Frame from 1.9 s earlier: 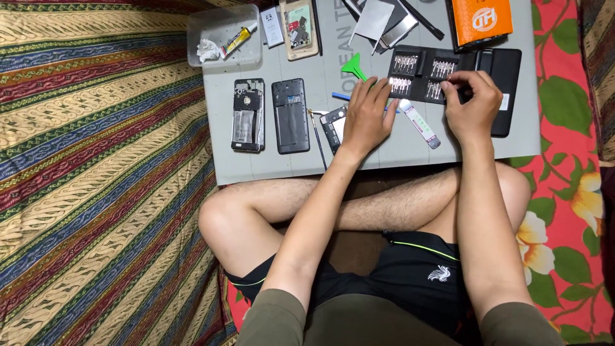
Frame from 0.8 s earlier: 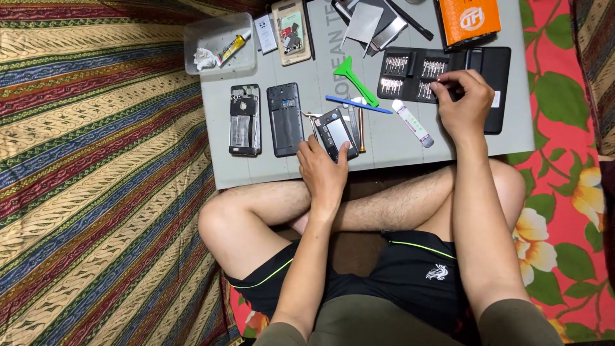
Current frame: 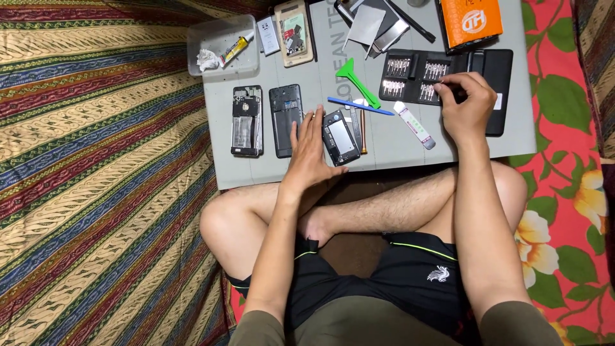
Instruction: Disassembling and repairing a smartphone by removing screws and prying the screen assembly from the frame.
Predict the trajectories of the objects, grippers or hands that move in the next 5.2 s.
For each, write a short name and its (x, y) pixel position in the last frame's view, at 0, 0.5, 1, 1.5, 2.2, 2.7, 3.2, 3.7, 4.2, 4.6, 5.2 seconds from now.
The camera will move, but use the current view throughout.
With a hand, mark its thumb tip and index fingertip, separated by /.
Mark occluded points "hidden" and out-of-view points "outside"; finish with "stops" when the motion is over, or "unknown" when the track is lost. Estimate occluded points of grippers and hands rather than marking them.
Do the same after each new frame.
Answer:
black smartphone with open back and empty battery bay: (340, 137) (340, 140) (340, 166) (329, 167) (332, 180) (326, 193) (327, 211) (326, 215) (326, 214) (330, 182) (339, 148)
small silver screwdriver bit: hidden hidden hidden hidden (402, 143) (367, 199) (374, 209) (370, 211) (372, 211) (398, 170) (466, 79)
left hand: (345, 173)/(319, 106) (348, 170)/(322, 108) (350, 195)/(320, 141) (344, 194)/(301, 149) (342, 223)/(296, 154) (345, 227)/(282, 174) (349, 247)/(279, 195) (346, 254)/(273, 205) (348, 253)/(276, 202) (349, 214)/(297, 157) (351, 173)/(320, 123)
right hand: (438, 87)/(441, 82) (441, 86)/(440, 83) (446, 85)/(446, 80) (446, 82)/(447, 80) (410, 132)/(421, 123) (372, 206)/(373, 198) (385, 204)/(379, 196) (378, 209)/(370, 202) (385, 211)/(378, 199) (411, 169)/(411, 164) (473, 82)/(467, 73)

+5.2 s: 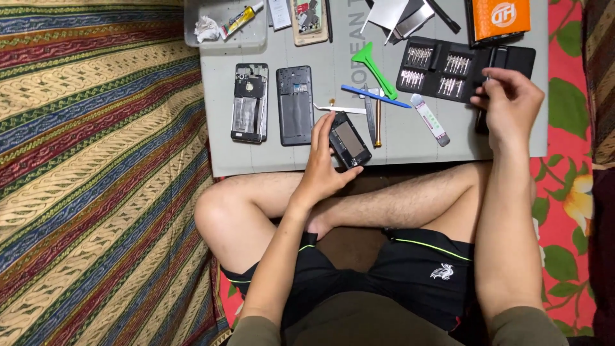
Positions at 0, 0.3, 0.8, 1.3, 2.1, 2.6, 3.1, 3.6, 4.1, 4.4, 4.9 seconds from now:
small silver screwdriver bit: (484, 80) (466, 84) hidden hidden hidden hidden hidden hidden hidden hidden hidden
right hand: (491, 83)/(485, 73) (475, 82)/(478, 78) (471, 79)/(473, 75) (469, 83)/(467, 76) (470, 78)/(469, 74) (469, 75)/(470, 76) (469, 74)/(471, 72) (459, 92)/(461, 88) (460, 90)/(463, 83) (460, 89)/(460, 85) (462, 86)/(453, 75)

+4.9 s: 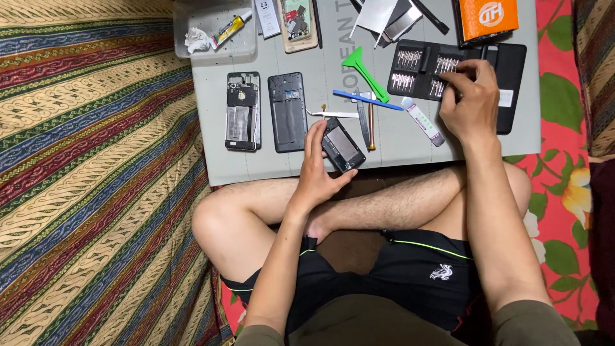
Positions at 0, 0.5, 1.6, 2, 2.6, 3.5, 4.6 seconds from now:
right hand: (453, 87)/(444, 76) (453, 89)/(444, 66) (453, 59)/(472, 35) (454, 54)/(457, 49) (456, 51)/(460, 52) (457, 51)/(461, 52) (453, 57)/(457, 61)

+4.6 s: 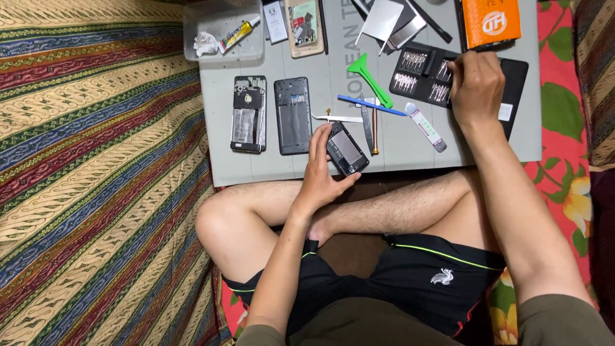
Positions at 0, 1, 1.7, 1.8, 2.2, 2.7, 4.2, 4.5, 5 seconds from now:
black smartphone with open back and empty battery bay: (345, 149) (346, 150) (346, 151) (346, 150) (346, 151) (345, 152) (349, 215) (345, 234) (343, 247)
small silver screwdriver bit: hidden hidden hidden hidden (453, 60) (462, 55) (398, 235) (404, 249) (402, 259)
left hand: (358, 176)/(330, 126) (358, 177)/(330, 127) (358, 177)/(331, 128) (358, 177)/(331, 127) (358, 177)/(331, 128) (358, 178)/(331, 128) (335, 216)/(326, 186) (328, 237)/(316, 198) (333, 258)/(325, 205)
right hand: (457, 63)/(460, 67) (458, 59)/(465, 58) (459, 54)/(466, 54) (458, 55)/(465, 55) (459, 54)/(466, 57) (468, 55)/(473, 52) (413, 229)/(401, 226) (413, 240)/(402, 240) (411, 241)/(396, 242)

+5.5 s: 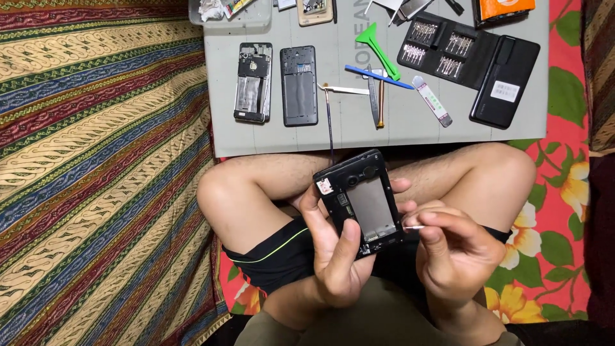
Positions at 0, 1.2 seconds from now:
small silver screwdriver bit: (414, 228) (395, 217)
left hand: (356, 224)/(331, 170) (368, 241)/(325, 205)
right hand: (423, 230)/(425, 218) (399, 217)/(409, 214)

